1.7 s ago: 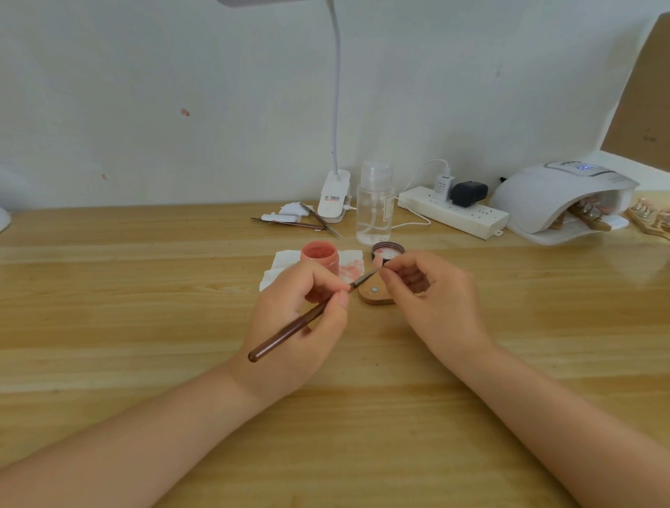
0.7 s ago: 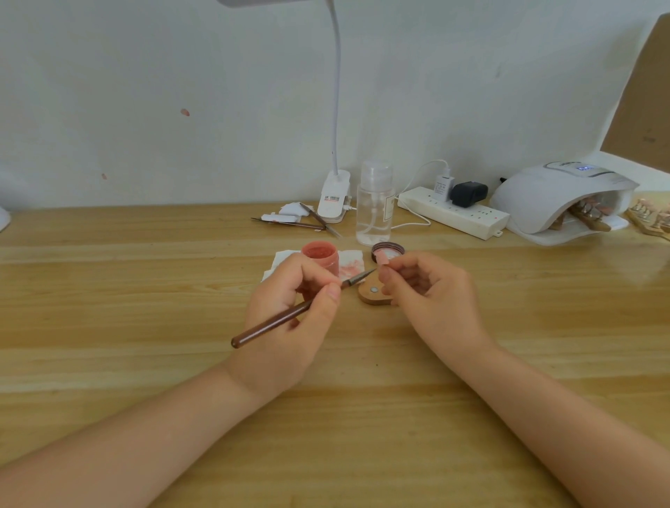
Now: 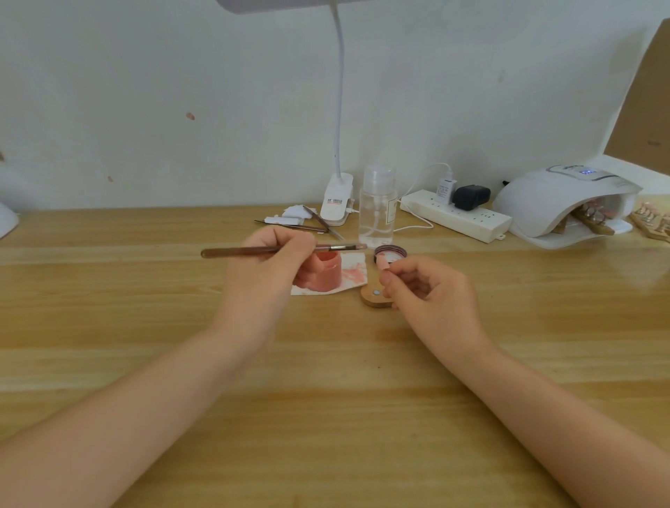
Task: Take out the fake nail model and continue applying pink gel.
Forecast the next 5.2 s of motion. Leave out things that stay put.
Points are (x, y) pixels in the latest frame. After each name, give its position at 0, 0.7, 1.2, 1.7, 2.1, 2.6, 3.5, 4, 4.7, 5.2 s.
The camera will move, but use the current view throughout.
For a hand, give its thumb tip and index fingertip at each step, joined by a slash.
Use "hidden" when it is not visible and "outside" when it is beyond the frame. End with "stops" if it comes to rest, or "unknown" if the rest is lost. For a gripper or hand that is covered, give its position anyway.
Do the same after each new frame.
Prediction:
brown-handled nail brush: (284, 249) (306, 219) (263, 221) (249, 231) (243, 220) (238, 230) (307, 238) (326, 298) (322, 315) (327, 319)
left hand: (308, 241)/(315, 251) (308, 234)/(311, 238) (275, 226)/(275, 227) (261, 236)/(259, 238) (256, 225)/(254, 226) (252, 234)/(250, 236) (329, 224)/(341, 232) (348, 283)/(357, 276) (349, 291)/(356, 288) (353, 298)/(355, 294)

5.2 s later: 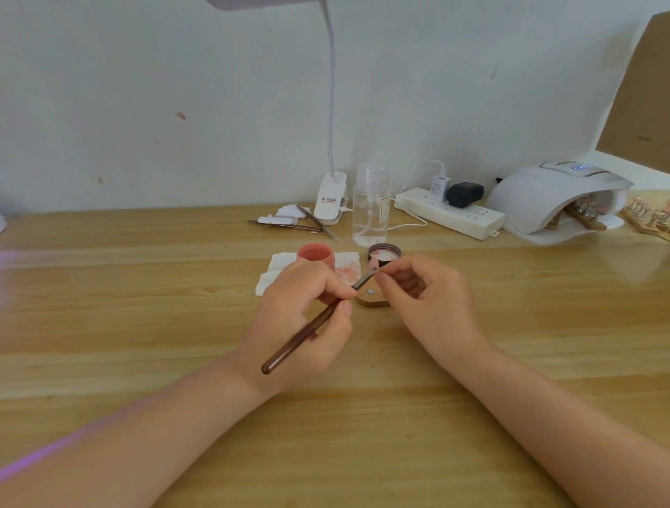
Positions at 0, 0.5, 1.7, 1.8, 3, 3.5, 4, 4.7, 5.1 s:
brown-handled nail brush: (319, 319) (320, 317) (301, 296) (298, 300) (292, 292) (312, 310) (274, 278) (261, 290) (227, 251)
left hand: (346, 298)/(348, 294) (348, 295)/(352, 291) (335, 276)/(344, 284) (331, 279)/(337, 290) (323, 267)/(330, 266) (340, 283)/(351, 274) (297, 254)/(306, 255) (280, 272)/(284, 276) (252, 239)/(255, 245)
right hand: (377, 276)/(375, 276) (376, 277)/(375, 275) (374, 275)/(374, 276) (374, 275)/(374, 274) (376, 261)/(372, 256) (376, 267)/(375, 260) (377, 271)/(375, 267) stops

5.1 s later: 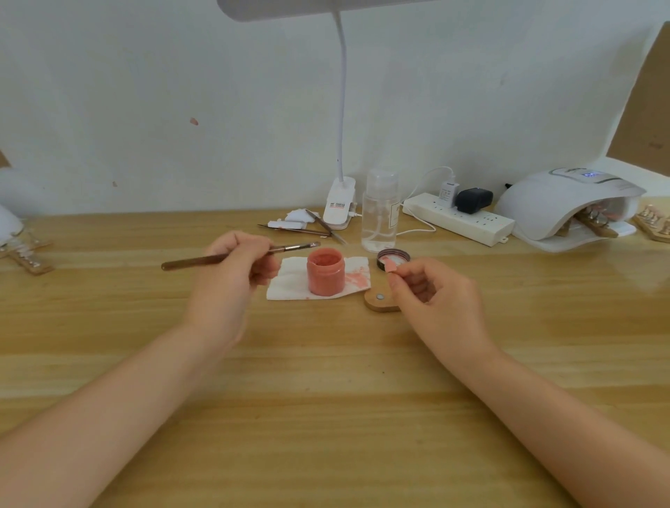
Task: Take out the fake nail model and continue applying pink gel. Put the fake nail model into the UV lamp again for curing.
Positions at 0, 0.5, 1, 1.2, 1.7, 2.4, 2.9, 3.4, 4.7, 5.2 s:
brown-handled nail brush: (241, 256) (290, 264) (285, 273) (285, 273) (279, 275) (294, 267) (452, 235) (453, 244) (457, 247) (458, 249)
pink fake nail on metal peg: (390, 266) (387, 271) (371, 285) (377, 285) (379, 287) (406, 272) hidden hidden hidden hidden
wooden holder with pink nails: (387, 302) (387, 302) (387, 302) (387, 302) (387, 302) (448, 284) (518, 264) stops
wooden holder with pink nails: (598, 225) (598, 225) (598, 225) (598, 225) (598, 225) (598, 225) (598, 225) (602, 220) outside outside
left hand: (264, 244)/(268, 250) (309, 249)/(321, 257) (306, 258)/(317, 266) (304, 258)/(311, 264) (299, 261)/(308, 266) (316, 253)/(332, 254) (474, 224)/(481, 227) (467, 234)/(478, 234) (472, 236)/(492, 236) (476, 237)/(491, 240)
right hand: (387, 276)/(388, 275) (387, 270)/(388, 287) (372, 282)/(385, 308) (374, 278)/(386, 305) (462, 284)/(499, 282) (469, 296)/(492, 285) (527, 282)/(550, 278) (597, 223)/(624, 250) (646, 243)/outside (642, 251)/(625, 245)

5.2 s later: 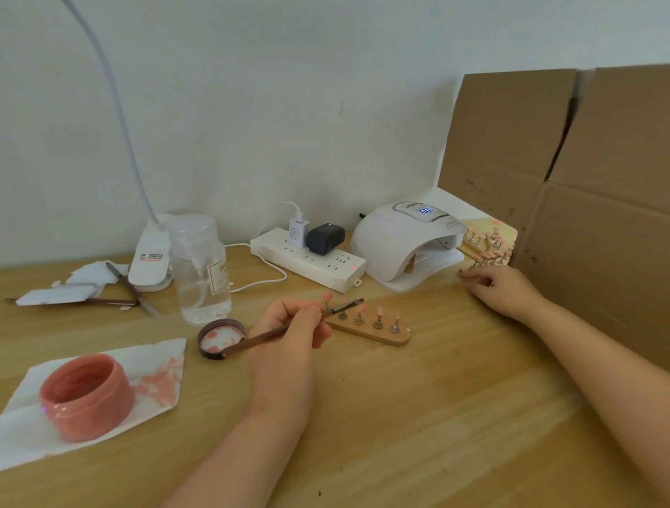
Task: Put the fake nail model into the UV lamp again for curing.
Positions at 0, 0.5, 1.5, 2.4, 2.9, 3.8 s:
brown-handled nail brush: (292, 327) (280, 327) (286, 326) (275, 326) stops
wooden holder with pink nails: (365, 327) (365, 327) (365, 327) (365, 327) (365, 327) (468, 304)
wooden holder with pink nails: (409, 265) (409, 265) (496, 264) (496, 256) hidden hidden
left hand: (315, 305)/(326, 314) (301, 302)/(314, 309) (308, 302)/(316, 312) (297, 300)/(306, 308) (294, 298)/(303, 308) (293, 301)/(300, 310)
right hand: (470, 281)/(457, 275) (427, 262)/(435, 256) (486, 271)/(496, 295) (480, 274)/(472, 282) (409, 342)/(403, 308) (487, 320)/(502, 311)

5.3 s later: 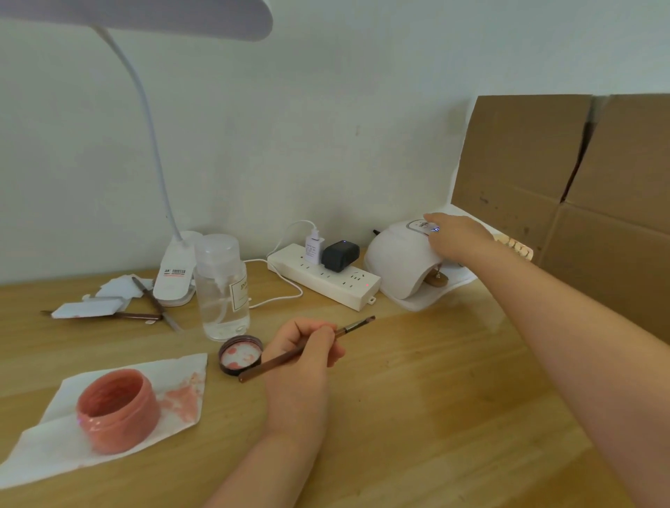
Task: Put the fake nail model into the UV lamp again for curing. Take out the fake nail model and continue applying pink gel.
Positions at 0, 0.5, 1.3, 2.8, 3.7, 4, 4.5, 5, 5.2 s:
brown-handled nail brush: (308, 348) (309, 348) (287, 321) outside outside (289, 365) (242, 416) outside outside
wooden holder with clear nails: hidden hidden hidden outside outside (105, 487) outside outside outside
clear fake nail on metal peg: hidden hidden hidden hidden outside (168, 440) (193, 472) (208, 453) (213, 447)
left hand: (327, 326)/(338, 332) (328, 328)/(339, 334) (308, 312)/(310, 314) outside outside outside outside outside outside
right hand: (439, 229)/(424, 212) (437, 233)/(425, 227) (328, 314)/(284, 280) outside (67, 443)/outside (312, 375)/(277, 330) (278, 410)/(228, 376) outside/(34, 502) outside/(9, 498)

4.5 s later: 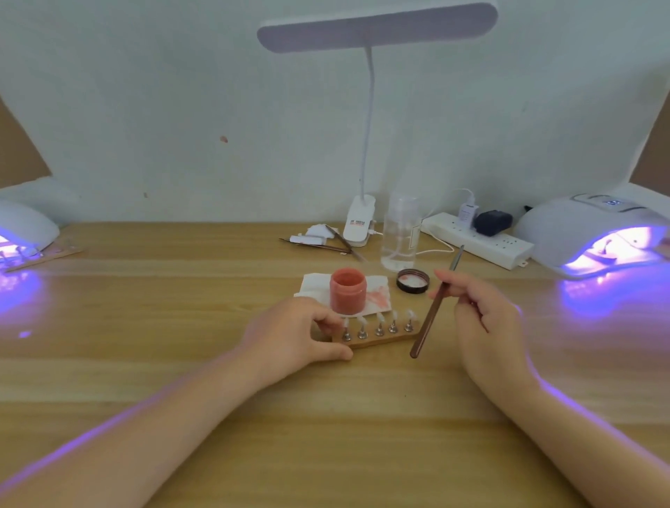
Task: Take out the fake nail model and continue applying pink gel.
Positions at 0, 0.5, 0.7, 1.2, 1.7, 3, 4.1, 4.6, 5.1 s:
brown-handled nail brush: (438, 301) (367, 331) (353, 329) (319, 321) (316, 317) (323, 229) (291, 248) (284, 248) (286, 255)
clear fake nail on metal peg: (409, 322) (410, 321) (410, 321) (410, 321) (412, 319) (412, 309) stops
left hand: (361, 358)/(345, 335) (380, 329)/(367, 302) (368, 317)/(370, 303) (333, 309)/(339, 292) (330, 304)/(333, 292) (330, 220)/(332, 236) (295, 236)/(302, 251) (290, 239)/(297, 254) (289, 246)/(294, 257)
right hand: (462, 303)/(432, 271) (404, 334)/(360, 292) (389, 337)/(351, 287) (403, 335)/(409, 303) (403, 328)/(410, 304) (415, 315)/(412, 314) stops

